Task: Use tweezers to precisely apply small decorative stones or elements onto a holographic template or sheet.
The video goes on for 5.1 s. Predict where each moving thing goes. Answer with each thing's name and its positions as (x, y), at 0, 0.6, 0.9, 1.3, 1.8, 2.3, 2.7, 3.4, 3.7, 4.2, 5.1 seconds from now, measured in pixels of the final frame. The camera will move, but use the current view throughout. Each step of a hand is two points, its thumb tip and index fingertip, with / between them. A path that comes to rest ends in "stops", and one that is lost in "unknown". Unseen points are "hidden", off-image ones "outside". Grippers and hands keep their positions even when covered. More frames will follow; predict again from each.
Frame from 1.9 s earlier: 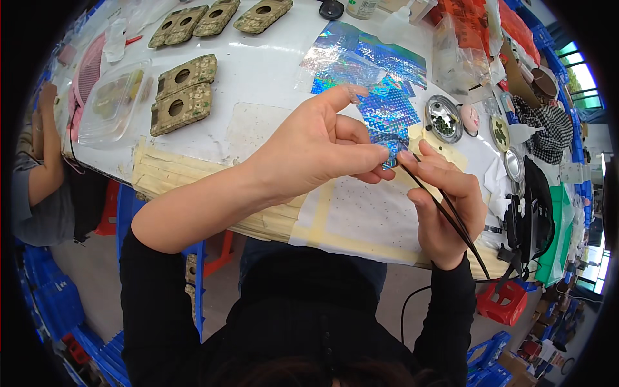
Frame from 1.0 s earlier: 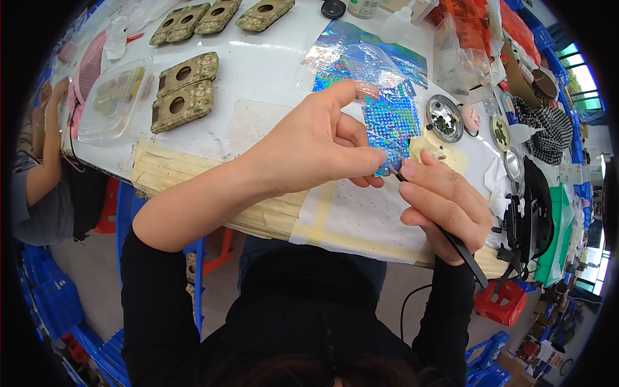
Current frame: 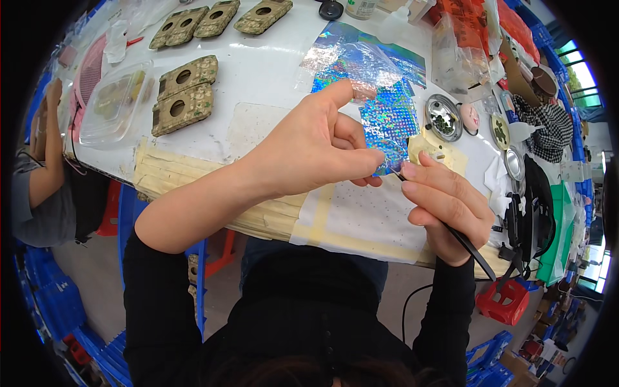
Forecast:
small blue holographic sticker sheet: (388, 122) (389, 123) (388, 123) (390, 123) (389, 123) (372, 101) (374, 102) (380, 113) (387, 116) (389, 118) (394, 128)
black tweezers: (448, 226) (443, 230) (444, 227) (447, 220) (454, 216) (421, 247) (393, 253) (445, 242) (431, 226) (430, 226) (431, 233)
left hand: (384, 159)/(373, 110) (383, 160)/(384, 104) (385, 162)/(379, 109) (385, 161)/(379, 111) (384, 162)/(375, 108) (378, 135)/(363, 82) (376, 133)/(360, 83) (376, 147)/(376, 93) (381, 158)/(374, 104) (380, 161)/(376, 104) (375, 162)/(386, 105)
right hand: (398, 219)/(405, 185) (390, 218)/(398, 184) (394, 217)/(401, 184) (398, 208)/(405, 181) (407, 209)/(413, 178) (383, 237)/(390, 214) (367, 232)/(374, 221) (401, 229)/(421, 204) (387, 212)/(402, 187) (385, 215)/(400, 190) (382, 222)/(396, 194)

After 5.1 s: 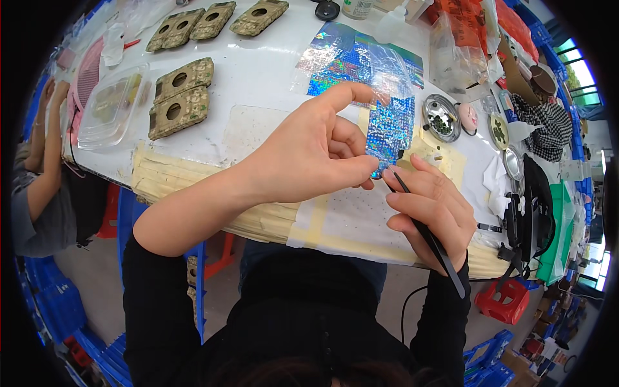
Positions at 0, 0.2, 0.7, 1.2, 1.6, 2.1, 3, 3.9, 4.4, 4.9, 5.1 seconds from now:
small blue holographic sticker sheet: (390, 130) (392, 131) (398, 133) (379, 124) (373, 121) (375, 119) (372, 124) (379, 123) (372, 119) (380, 121) (387, 120)
black tweezers: (427, 235) (427, 236) (503, 295) (522, 369) (491, 384) (497, 375) (492, 378) (497, 368) (501, 358) (472, 347) (464, 343)
left hand: (371, 164)/(381, 106) (373, 164)/(386, 106) (380, 163)/(386, 107) (365, 156)/(369, 97) (361, 147)/(361, 90) (364, 149)/(361, 89) (358, 153)/(360, 92) (366, 152)/(366, 93) (363, 150)/(361, 91) (365, 148)/(362, 91) (369, 149)/(370, 92)
right hand: (378, 225)/(392, 197) (378, 226)/(392, 198) (526, 336)/(481, 304) outside outside unknown

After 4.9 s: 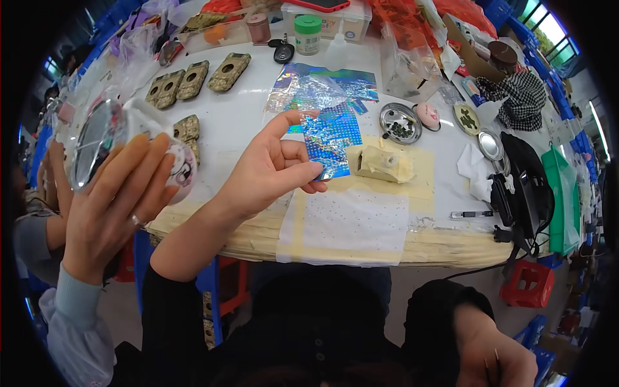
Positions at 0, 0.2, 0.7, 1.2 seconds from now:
black tweezers: (447, 325) (445, 325) (504, 341) (406, 204)

